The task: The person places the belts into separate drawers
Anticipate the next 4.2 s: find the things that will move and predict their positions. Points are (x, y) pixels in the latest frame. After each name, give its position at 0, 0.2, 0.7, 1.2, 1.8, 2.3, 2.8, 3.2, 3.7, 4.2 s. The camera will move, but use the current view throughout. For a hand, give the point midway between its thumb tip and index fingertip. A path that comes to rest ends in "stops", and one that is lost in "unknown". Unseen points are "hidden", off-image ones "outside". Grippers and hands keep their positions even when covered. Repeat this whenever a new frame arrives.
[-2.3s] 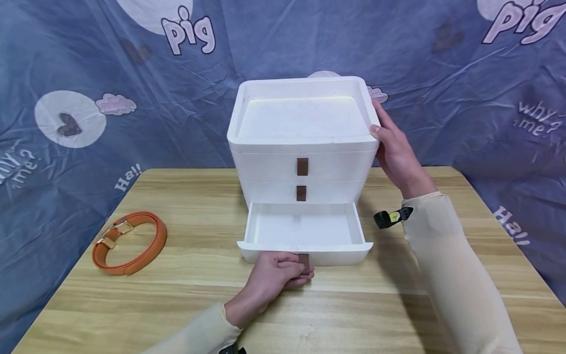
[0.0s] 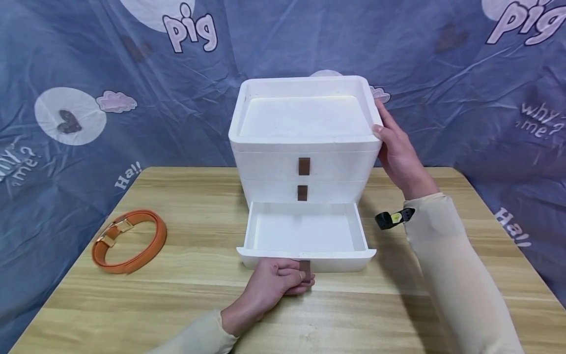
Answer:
left hand: (313, 276) (312, 276) (311, 277) (299, 281) (226, 234) (161, 206) (157, 227) (164, 235) (163, 247) (157, 244)

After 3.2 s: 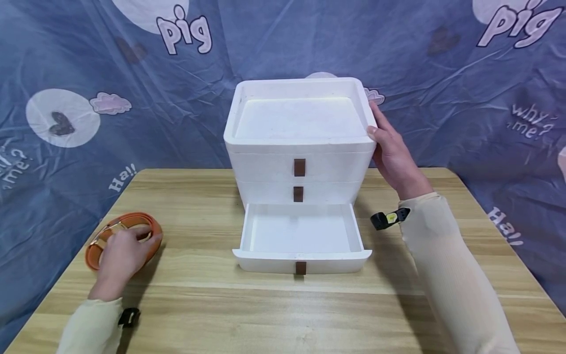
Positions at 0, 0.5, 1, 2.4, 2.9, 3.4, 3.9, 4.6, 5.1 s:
coiled orange leather belt: (124, 244) (124, 244) (125, 241) (154, 210) (164, 208) (180, 214) (198, 219) (227, 224) (248, 229)
left hand: (158, 238) (157, 249) (152, 246) (164, 223) (175, 227) (190, 235) (208, 243) (234, 252) (251, 254)

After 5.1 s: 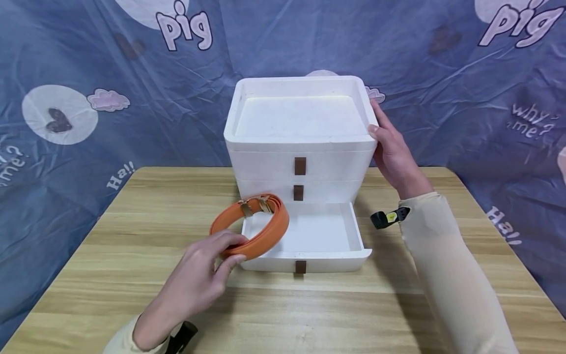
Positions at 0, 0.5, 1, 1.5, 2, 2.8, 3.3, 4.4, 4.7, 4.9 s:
coiled orange leather belt: (249, 227) (262, 229) (269, 231) (283, 230) (287, 229) (289, 228) stops
left hand: (251, 253) (265, 256) (272, 258) (285, 255) (292, 252) (293, 247) (295, 243) stops

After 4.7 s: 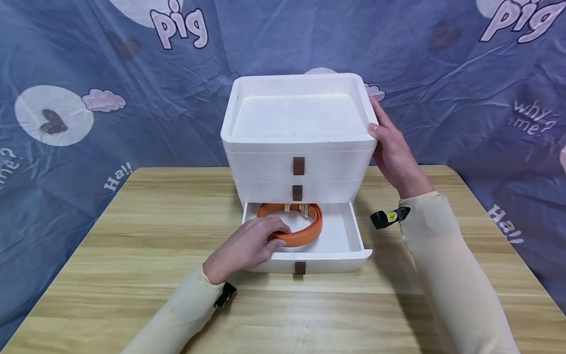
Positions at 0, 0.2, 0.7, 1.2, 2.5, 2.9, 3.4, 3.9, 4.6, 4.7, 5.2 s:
left hand: (293, 243) (293, 243) (294, 250) (292, 252) (300, 236) (326, 294) (310, 292) (302, 284) (309, 282) stops

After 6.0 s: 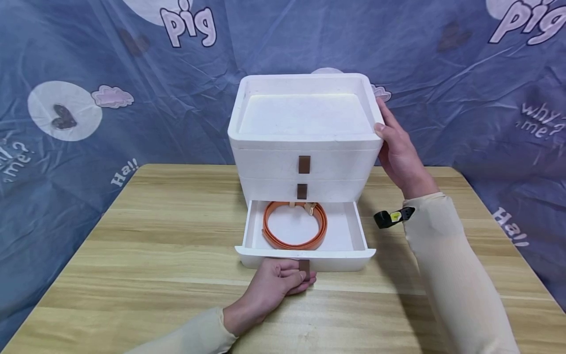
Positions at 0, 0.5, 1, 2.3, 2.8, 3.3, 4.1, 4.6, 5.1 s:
left hand: (316, 275) (314, 277) (314, 275) (313, 267) (314, 263) (313, 264) (313, 260) (310, 262) (311, 257)

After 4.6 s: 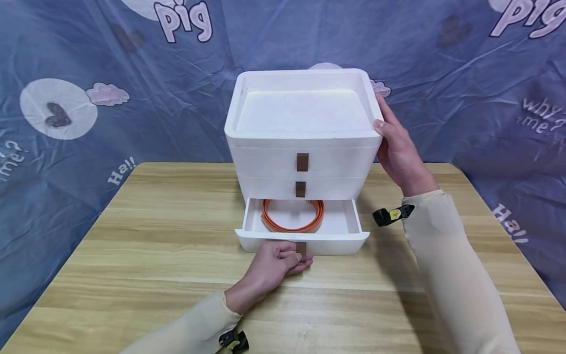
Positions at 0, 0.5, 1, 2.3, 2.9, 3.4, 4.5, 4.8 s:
left hand: (309, 261) (310, 255) (309, 253) (309, 249) (309, 245) (308, 242) stops

